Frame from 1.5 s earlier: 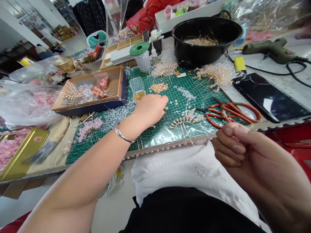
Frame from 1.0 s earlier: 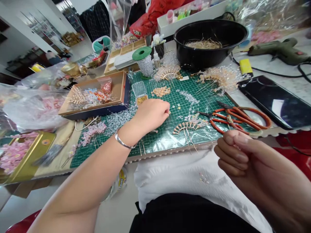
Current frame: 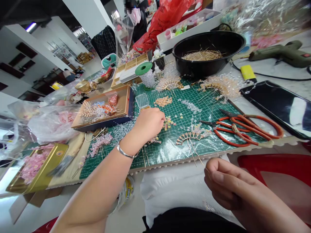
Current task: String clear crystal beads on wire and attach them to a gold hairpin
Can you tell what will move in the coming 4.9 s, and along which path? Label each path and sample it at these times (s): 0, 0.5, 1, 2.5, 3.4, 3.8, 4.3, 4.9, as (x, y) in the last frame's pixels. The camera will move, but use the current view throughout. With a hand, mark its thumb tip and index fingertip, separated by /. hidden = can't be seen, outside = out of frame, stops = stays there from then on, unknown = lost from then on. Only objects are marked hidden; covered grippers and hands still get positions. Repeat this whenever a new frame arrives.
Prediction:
beaded wire sprig: (209, 207) (190, 210) outside hidden hidden (193, 224) outside outside
small pale yellow bead: hidden (179, 198) (171, 229) hidden hidden hidden hidden hidden
left hand: (161, 118)/(162, 124) (182, 203)/(175, 196) outside/(164, 223) (140, 108)/(142, 111) (141, 105)/(139, 110) (172, 187)/(170, 185) outside outside
right hand: (210, 171)/(216, 187) (197, 215)/outside outside unknown

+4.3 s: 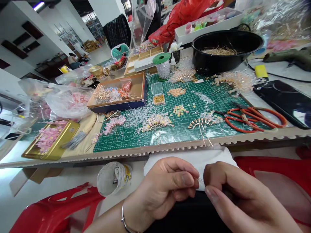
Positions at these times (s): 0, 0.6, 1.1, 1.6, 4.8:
beaded wire sprig: (201, 182) (201, 183) (199, 185) hidden (179, 185)
left hand: (198, 179)/(194, 181) (198, 178)/(194, 186) (198, 191)/(191, 185) (203, 191)/(203, 190) (189, 195)/(189, 190)
right hand: (204, 185)/(219, 208) (206, 186)/(218, 209) (204, 191)/(218, 215) (197, 186)/(200, 202) (198, 192)/(213, 203)

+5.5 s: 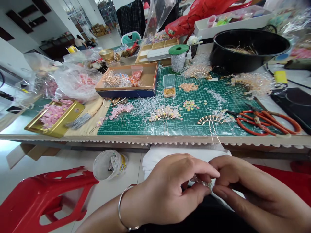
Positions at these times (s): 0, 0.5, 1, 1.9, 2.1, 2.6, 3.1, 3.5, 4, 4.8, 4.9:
beaded wire sprig: (202, 182) (206, 177) (208, 188) (207, 183) (208, 183) (210, 182) (210, 183) (211, 181) (211, 179) (210, 182) (210, 182)
left hand: (210, 187)/(220, 179) (204, 170)/(198, 156) (216, 195)/(210, 177) (217, 199)/(203, 171) (223, 208)/(208, 173) (230, 206)/(213, 173) (232, 210)/(215, 176) (233, 207)/(216, 177) (230, 207)/(213, 176) (231, 208)/(212, 179) (231, 208)/(212, 179)
right hand: (213, 186)/(218, 196) (228, 191)/(225, 196) (217, 189)/(228, 197) (224, 187)/(225, 190) (222, 181)/(225, 185) (219, 178)/(224, 188) (219, 178)/(221, 186) (214, 172)/(216, 183) (216, 176)/(217, 183) (221, 181)/(220, 187) (222, 180)/(220, 185)

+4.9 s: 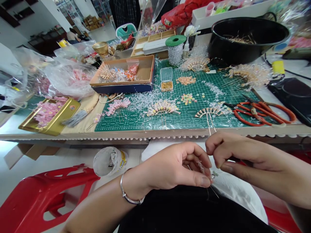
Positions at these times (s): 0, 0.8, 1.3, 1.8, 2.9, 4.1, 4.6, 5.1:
beaded wire sprig: (207, 171) (206, 168) (206, 168) (206, 169) (205, 169) (201, 167) (194, 133) (195, 131)
left hand: (227, 193)/(209, 168) (226, 185)/(209, 165) (225, 185)/(208, 164) (226, 190)/(208, 165) (224, 179)/(209, 168) (213, 172)/(200, 163) (196, 133)/(188, 131) (198, 130)/(188, 128)
right hand: (219, 168)/(217, 174) (213, 166)/(211, 170) (215, 167)/(217, 171) (229, 171)/(215, 172) (220, 172)/(211, 171) (218, 161)/(212, 166) (194, 155)/(195, 155) (194, 141)/(195, 147)

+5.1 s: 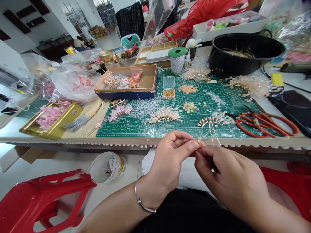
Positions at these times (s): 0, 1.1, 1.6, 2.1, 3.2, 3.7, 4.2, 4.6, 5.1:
beaded wire sprig: (200, 142) (213, 166) (208, 168) (195, 146) (194, 146) (203, 169) (203, 157) (208, 164) (209, 171)
left hand: (203, 142)/(192, 140) (225, 170)/(208, 162) (227, 180)/(206, 163) (201, 149)/(188, 144) (199, 150)/(190, 147) (204, 170)/(204, 167) (213, 174)/(204, 157) (211, 175)/(209, 173) (214, 176)/(207, 176)
right hand: (199, 153)/(199, 159) (226, 165)/(218, 175) (227, 166)/(214, 170) (211, 175)/(200, 170) unknown

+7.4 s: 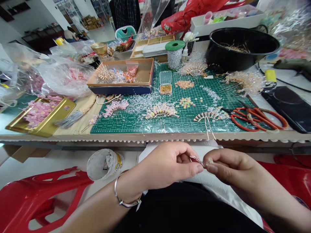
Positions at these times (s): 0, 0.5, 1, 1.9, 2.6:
beaded wire sprig: (202, 162) (200, 167) (200, 165) (201, 162) (206, 168)
left hand: (212, 173)/(199, 167) (202, 167)/(197, 172) (212, 178)/(197, 175) (212, 168)/(198, 170) (221, 181)/(206, 177)
right hand: (205, 164)/(204, 169) (201, 167)/(200, 170) (201, 168)/(202, 175) (213, 168)/(210, 174) (200, 156)/(201, 164)

